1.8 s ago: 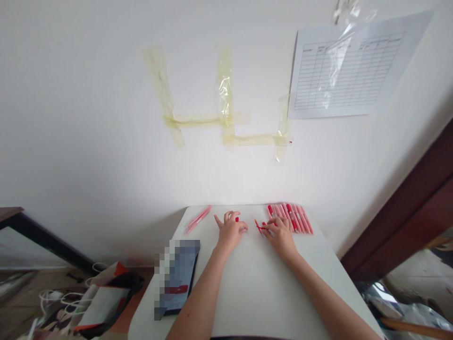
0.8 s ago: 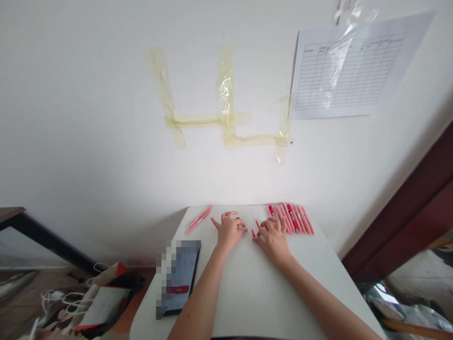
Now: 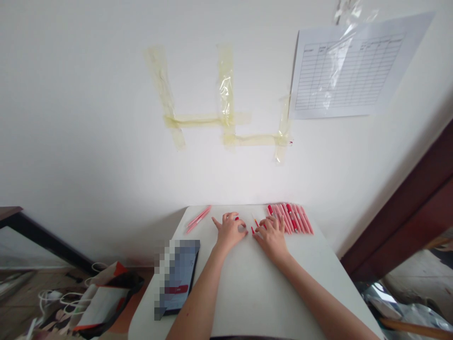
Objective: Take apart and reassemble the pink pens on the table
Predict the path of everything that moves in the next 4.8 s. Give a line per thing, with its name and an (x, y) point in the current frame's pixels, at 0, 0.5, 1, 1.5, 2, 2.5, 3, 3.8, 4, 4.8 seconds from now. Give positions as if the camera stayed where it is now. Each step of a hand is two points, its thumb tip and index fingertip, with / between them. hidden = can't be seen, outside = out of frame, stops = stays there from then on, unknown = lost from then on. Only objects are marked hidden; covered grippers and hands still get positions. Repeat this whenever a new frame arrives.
left hand: (247, 232)/(245, 229) (247, 230)/(246, 227) (254, 227)/(256, 222) (257, 230)/(260, 224) (256, 233)/(260, 229) (257, 233)/(261, 233) (255, 230)/(260, 232) (253, 225)/(254, 226) stops
right hand: (255, 233)/(256, 232) (265, 228)/(265, 227) (264, 231)/(264, 231) (265, 230)/(264, 230) (265, 230)/(265, 231) (267, 230)/(266, 233) (271, 227)/(271, 230) (269, 227)/(268, 227) stops

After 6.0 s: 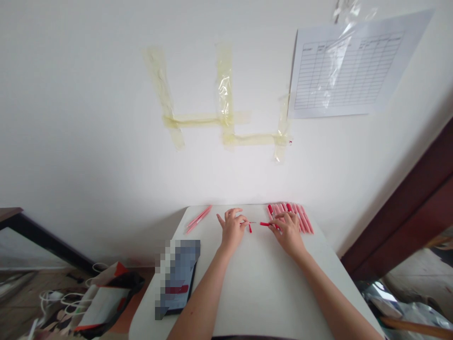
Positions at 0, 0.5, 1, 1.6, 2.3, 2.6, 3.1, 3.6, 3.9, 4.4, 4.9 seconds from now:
pink pen barrel with red grip: (271, 225) (267, 227) (269, 227) (268, 227) (268, 227) (269, 227) (271, 226) (274, 223) (277, 220) stops
thin red ink refill: (248, 222) (251, 226) (251, 225) (251, 225) (251, 225) (251, 225) (253, 224) (249, 221) (247, 217) (257, 219) (258, 219)
left hand: (247, 223)/(247, 224) (252, 226)/(252, 227) (250, 226)/(253, 219) (246, 226)/(248, 226) (247, 226)/(248, 227) (248, 226)/(249, 228) (247, 225)/(248, 225) (241, 222)/(243, 223) (239, 219)/(241, 220) (248, 219)/(249, 220) (249, 220)/(250, 223)
right hand: (271, 225)/(270, 224) (267, 227)/(267, 225) (268, 227)/(268, 226) (269, 227)/(267, 226) (269, 227)/(268, 225) (268, 227)/(267, 227) (270, 225)/(269, 225) (275, 222)/(273, 221) (277, 220)/(275, 218) (278, 220)/(276, 217) (280, 218)/(278, 216)

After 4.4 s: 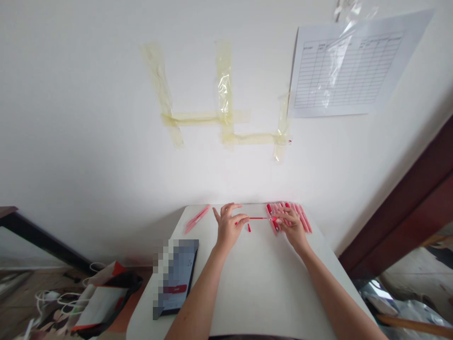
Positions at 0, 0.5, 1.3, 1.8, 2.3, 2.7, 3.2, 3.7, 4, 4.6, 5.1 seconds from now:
pink pen barrel with red grip: (278, 218) (279, 217) (267, 226) stops
left hand: (247, 219)/(248, 220) (248, 220)/(248, 222) (250, 223)/(251, 225) (251, 225)/(252, 227) (246, 224)/(247, 212) (240, 225)/(241, 218) (236, 225)/(239, 221) (244, 229)/(246, 226) (246, 229)/(248, 227) (247, 233)/(251, 230) (248, 234)/(249, 234)
right hand: (277, 220)/(274, 217) (279, 218)/(277, 216) (266, 228)/(262, 225) (265, 229)/(262, 225) (268, 227)/(265, 224) (269, 228)/(266, 225) (268, 228)/(266, 226) (260, 231)/(256, 228) (254, 236)/(249, 229) (259, 232)/(257, 230) (262, 231)/(261, 231)

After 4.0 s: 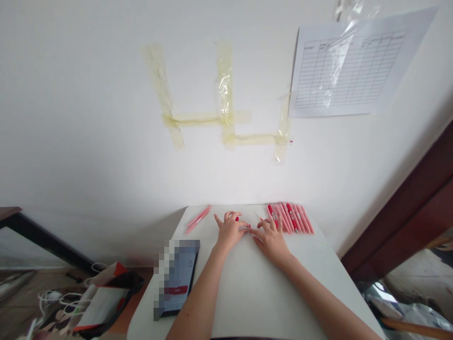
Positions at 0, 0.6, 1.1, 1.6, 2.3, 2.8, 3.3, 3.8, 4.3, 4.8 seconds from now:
small red pen tip: (251, 230) (257, 230) (258, 232) (257, 231) (256, 232) (260, 229) (261, 228) (263, 226) (262, 226) (258, 228)
red pen cap: (237, 219) hidden hidden hidden hidden (236, 223) (235, 227) (246, 227) stops
left hand: (247, 230)/(249, 228) (248, 234)/(252, 231) (249, 235)/(250, 235) (249, 232)/(249, 232) (253, 232)/(253, 232) (235, 226)/(241, 224) (235, 228)/(240, 228) (248, 230)/(249, 228) (249, 229)/(251, 228) (252, 229)/(254, 228)
right hand: (255, 237)/(250, 230) (260, 233)/(258, 231) (263, 232)/(262, 232) (263, 232)/(262, 231) (261, 232)/(260, 231) (265, 229)/(263, 228) stops

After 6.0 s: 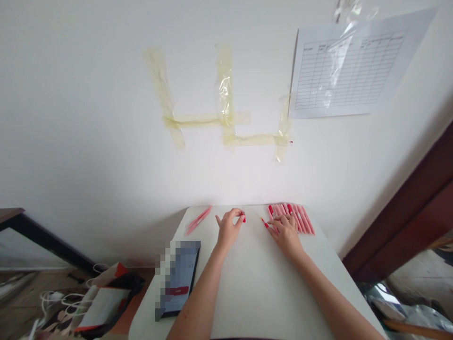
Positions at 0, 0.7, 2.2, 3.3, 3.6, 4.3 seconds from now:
red pen cap: (243, 217) (245, 222) (244, 221) (247, 225) stops
left hand: (243, 218)/(244, 216) (245, 220)/(245, 219) (245, 224)/(248, 222) (249, 226)/(253, 226) stops

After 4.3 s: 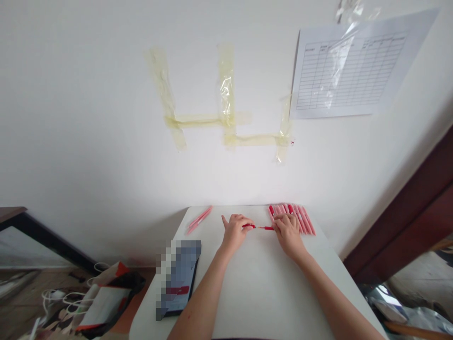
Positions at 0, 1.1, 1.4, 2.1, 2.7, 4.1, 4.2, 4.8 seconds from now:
pink pen barrel with red grip: (274, 229) (274, 229) (273, 226) (273, 228) (273, 228) (274, 222) (280, 223) (286, 228)
red pen cap: (250, 226) (250, 225) (250, 224) (250, 224) (251, 224) (278, 235) stops
left hand: (252, 227)/(254, 227) (252, 226)/(255, 226) (251, 225)/(254, 225) (252, 225)/(255, 225) (251, 225)/(255, 225) (245, 219)/(247, 213) stops
right hand: (274, 225)/(272, 226) (272, 226)/(273, 229) (270, 227)/(272, 226) (270, 226)/(271, 229) (269, 227)/(271, 228) (276, 224)/(275, 211) (282, 220)/(278, 216) (297, 215)/(296, 227)

